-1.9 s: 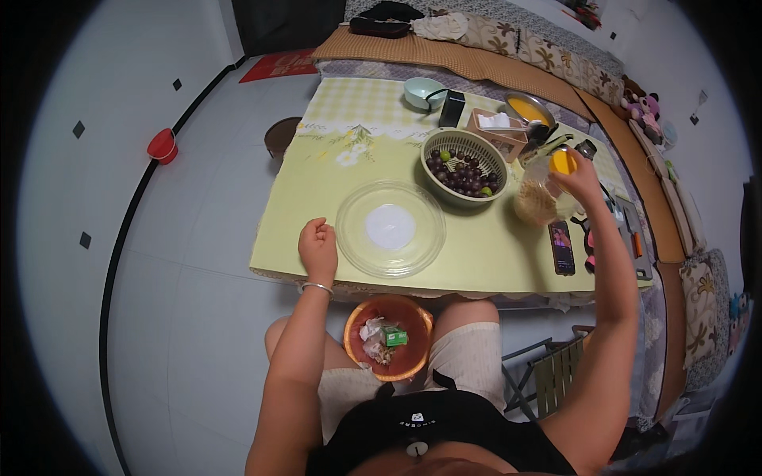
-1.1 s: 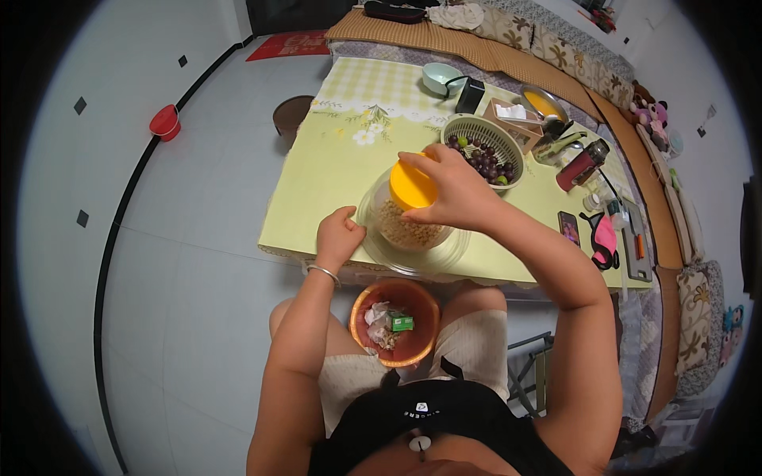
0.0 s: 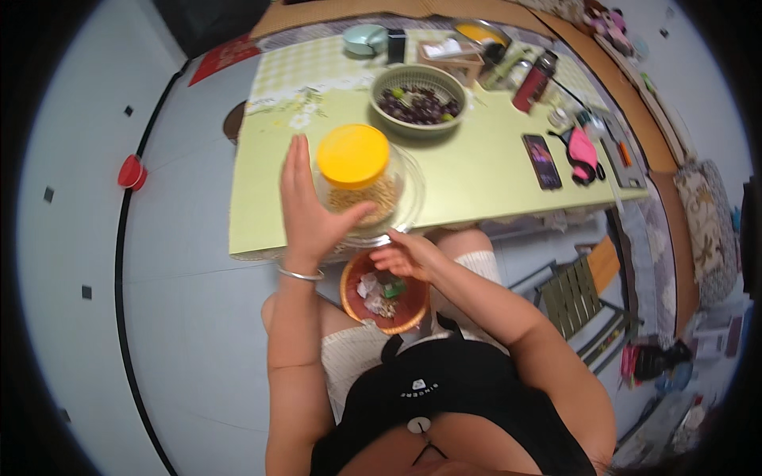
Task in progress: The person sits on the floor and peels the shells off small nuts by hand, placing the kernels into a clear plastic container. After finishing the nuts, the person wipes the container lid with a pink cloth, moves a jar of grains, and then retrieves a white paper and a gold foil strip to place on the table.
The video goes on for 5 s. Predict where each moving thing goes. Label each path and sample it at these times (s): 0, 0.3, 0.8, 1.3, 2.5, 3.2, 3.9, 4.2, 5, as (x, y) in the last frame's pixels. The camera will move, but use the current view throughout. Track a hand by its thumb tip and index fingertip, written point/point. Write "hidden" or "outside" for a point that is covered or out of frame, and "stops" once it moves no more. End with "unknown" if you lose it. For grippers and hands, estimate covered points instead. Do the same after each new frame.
clear grain jar with yellow lid: (357, 181) (372, 180) (439, 175) (483, 206) (546, 252) (555, 274) hidden hidden hidden
clear round plastic lid with white label: (376, 200) (389, 203) (526, 257) (552, 252) hidden hidden hidden hidden hidden
left hand: (373, 204)/(304, 138) (374, 184)/(341, 117) (415, 167)/(364, 68) (475, 201)/(438, 108) (533, 284)/(542, 206) (545, 302)/(580, 262) (350, 311)/(335, 279) (322, 319)/(300, 289) unknown
right hand: (390, 230)/(380, 247) (385, 233)/(378, 243) (547, 286)/(538, 293) (545, 266)/(540, 270) (532, 253)/(535, 237) (543, 289)/(571, 256) (524, 212)/(541, 205) (520, 205)/(529, 197) (502, 211)/(498, 199)

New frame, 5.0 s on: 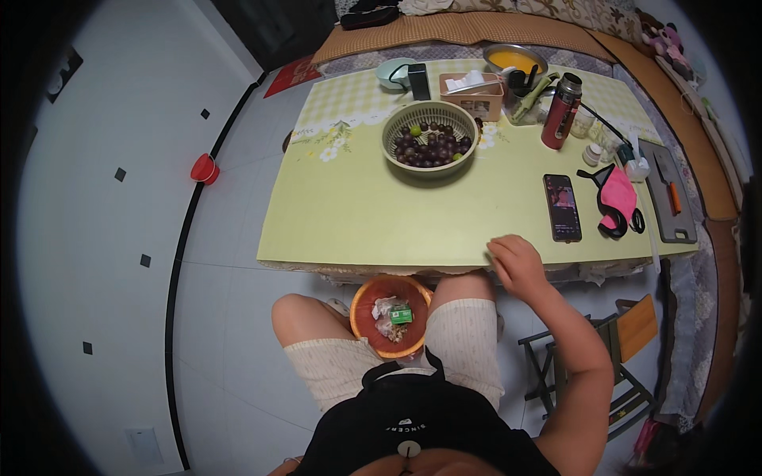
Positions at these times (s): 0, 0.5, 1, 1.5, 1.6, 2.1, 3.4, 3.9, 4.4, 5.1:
right hand: (498, 262)/(493, 248) (465, 271)/(447, 235) (472, 269)/(451, 239) (487, 273)/(459, 245) (489, 273)/(460, 249) (490, 274)/(463, 259) (565, 346)/(565, 341) outside outside/(531, 475) outside

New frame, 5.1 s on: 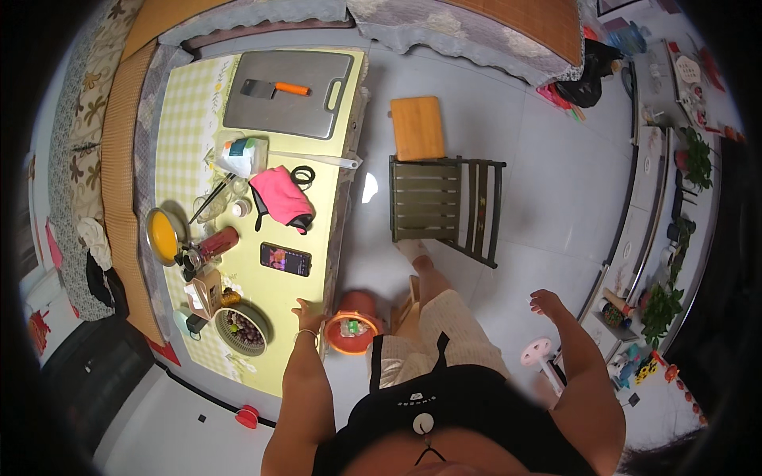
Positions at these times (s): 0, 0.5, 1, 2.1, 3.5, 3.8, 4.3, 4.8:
left hand: (323, 317)/(296, 296) (327, 317)/(302, 297) (330, 318)/(316, 302) (322, 316)/(317, 298) (368, 302)/(360, 302) (451, 266)/(436, 268) (473, 243)/(465, 246) (490, 166)/(484, 173)
right hand: (533, 299)/(531, 294) (538, 279)/(537, 274) (540, 290)/(537, 286) (539, 309)/(536, 304) (538, 332)/(536, 330) (556, 355)/(552, 353) (558, 341)/(554, 340) (618, 281)/(614, 279)

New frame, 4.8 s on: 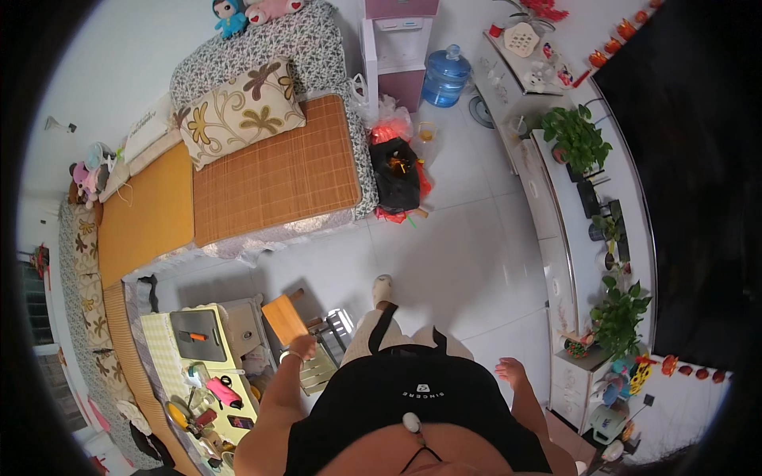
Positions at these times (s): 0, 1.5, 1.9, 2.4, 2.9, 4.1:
black plastic bag: (396, 176) (391, 172) (395, 164) (416, 169) (459, 203) (465, 204)
left hand: (316, 342)/(313, 348) (386, 190)/(374, 178) (400, 178)/(385, 156) (445, 170)/(434, 147) (425, 220)/(422, 218) (418, 261)/(405, 252)
right hand: (503, 363)/(503, 360) (405, 151)/(401, 142) (399, 161)/(397, 158) (449, 177)/(439, 172) (473, 203)/(478, 204) (413, 210)/(410, 210)

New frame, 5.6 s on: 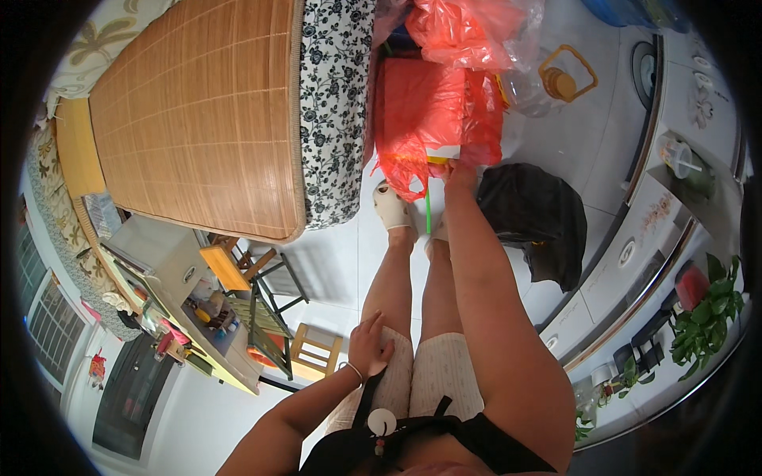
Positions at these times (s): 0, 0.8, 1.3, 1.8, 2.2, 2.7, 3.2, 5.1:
black plastic bag: (535, 218) (535, 218) (535, 218) (535, 218) (535, 218) (535, 218) (530, 205) (419, 161)
white paper sheet: (443, 151) (442, 153) (434, 148) (459, 175) (503, 277) (421, 275) (381, 300) (384, 431)
left hand: (389, 342)/(382, 314) (390, 342)/(383, 315) (391, 341)/(384, 315) (391, 339)/(385, 313) (393, 264)/(427, 275) (381, 296)/(384, 276) (353, 316)/(353, 298) (403, 424)/(402, 421)
right hand: (451, 158)/(455, 156) (449, 161)/(454, 154) (434, 142)/(436, 139) (459, 190)/(459, 181) (485, 296)/(481, 283) (553, 293)/(593, 296) (533, 236)/(537, 229) (619, 214)/(614, 215)

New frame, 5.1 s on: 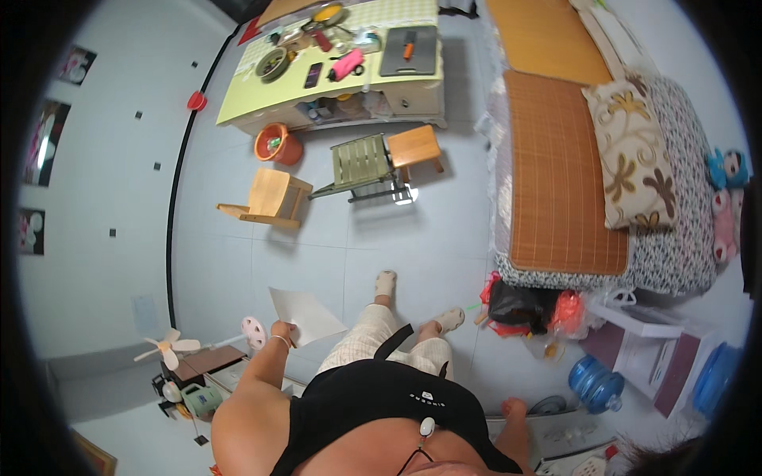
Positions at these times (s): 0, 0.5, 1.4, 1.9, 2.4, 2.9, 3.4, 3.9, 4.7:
white paper sheet: (306, 317) (298, 275) (290, 182) (299, 163) (283, 136) (274, 101) (271, 94) (247, 116) (235, 108)
small wooden chair: (269, 199) (269, 199) (269, 199) (279, 213) (279, 228) (260, 221) (221, 180) (231, 161) (234, 154)
left hand: (294, 328)/(292, 324) (287, 287)/(289, 281) (243, 223)/(253, 231) (250, 220)/(255, 226) (256, 244)/(257, 246) (247, 233)/(250, 233) (220, 165)/(220, 168) (196, 170)/(201, 175) (222, 156)/(227, 159)
right hand: (512, 397)/(510, 396) (465, 315)/(463, 314) (295, 181)/(301, 176) (296, 158)/(307, 156) (280, 130)/(289, 128) (275, 95)/(280, 95) (272, 90)/(277, 91) (246, 115)/(250, 116) (235, 107)/(238, 108)

